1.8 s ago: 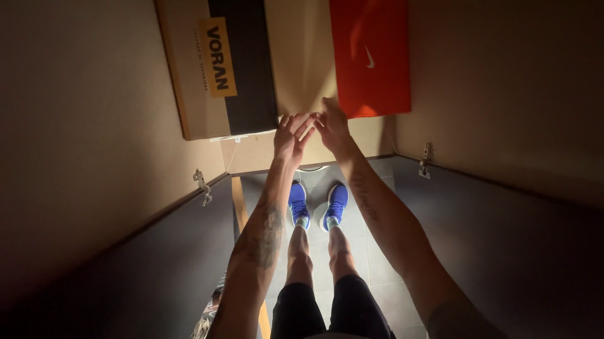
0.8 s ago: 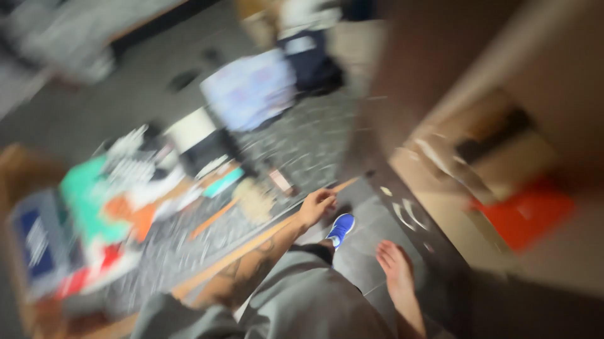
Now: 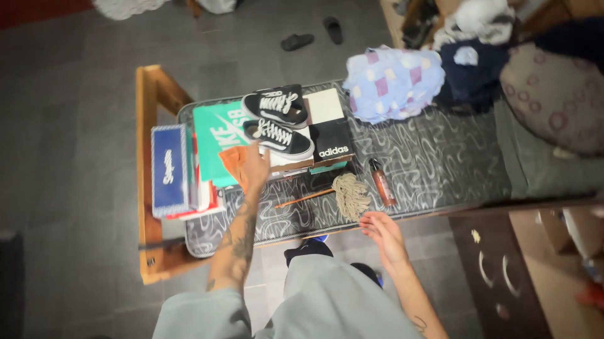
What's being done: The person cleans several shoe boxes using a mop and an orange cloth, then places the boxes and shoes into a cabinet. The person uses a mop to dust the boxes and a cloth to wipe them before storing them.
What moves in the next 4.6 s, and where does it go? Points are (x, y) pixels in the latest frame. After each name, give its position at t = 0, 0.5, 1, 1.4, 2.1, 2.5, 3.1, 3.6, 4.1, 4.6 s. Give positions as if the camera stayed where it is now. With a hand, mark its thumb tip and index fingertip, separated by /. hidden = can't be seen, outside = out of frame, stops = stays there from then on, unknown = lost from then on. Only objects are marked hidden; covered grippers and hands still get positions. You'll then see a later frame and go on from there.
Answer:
black sneaker with white laces: (278, 139) (282, 130) (451, 262) outside (599, 303) (602, 290) outside hidden hidden hidden
left hand: (269, 151)/(262, 142) (275, 136)/(270, 134) (420, 247)/(423, 245) (493, 313)/(495, 315) (582, 320)/(552, 293) (584, 308)/(569, 290) outside (589, 285)/(590, 286) outside outside
right hand: (374, 218)/(368, 216) (370, 228)/(365, 227) (476, 334)/(429, 290) outside (570, 311)/(568, 321) (573, 293)/(576, 306) outside (601, 297)/(603, 299) outside outside

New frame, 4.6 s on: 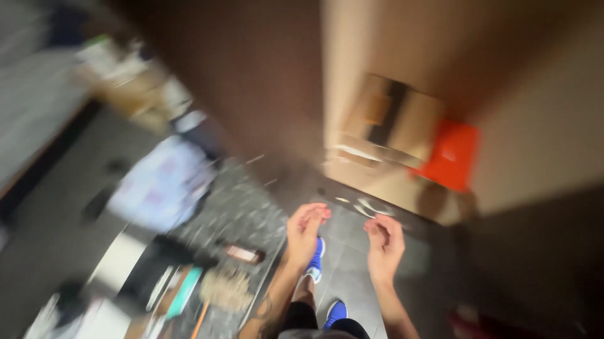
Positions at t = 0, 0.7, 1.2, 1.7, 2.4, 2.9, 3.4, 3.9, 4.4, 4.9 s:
black sneaker with white laces: (55, 314) (55, 314) outside (227, 307) (363, 263) (395, 183) (394, 163) hidden hidden hidden
left hand: (321, 208)/(324, 202) outside (64, 316)/(53, 325) outside/(233, 329) (347, 280)/(347, 249) (387, 197)/(381, 199) (393, 164)/(385, 165) (400, 152)/(399, 148) (395, 165)/(390, 158) (337, 192)/(339, 190)
right hand: (370, 221)/(375, 215) (145, 335)/(145, 326) (161, 335)/(162, 330) outside/(223, 337) (357, 287)/(362, 299) (392, 207)/(389, 211) (399, 170)/(398, 167) (405, 149)/(401, 150) (405, 184)/(408, 177) (389, 218)/(385, 216)

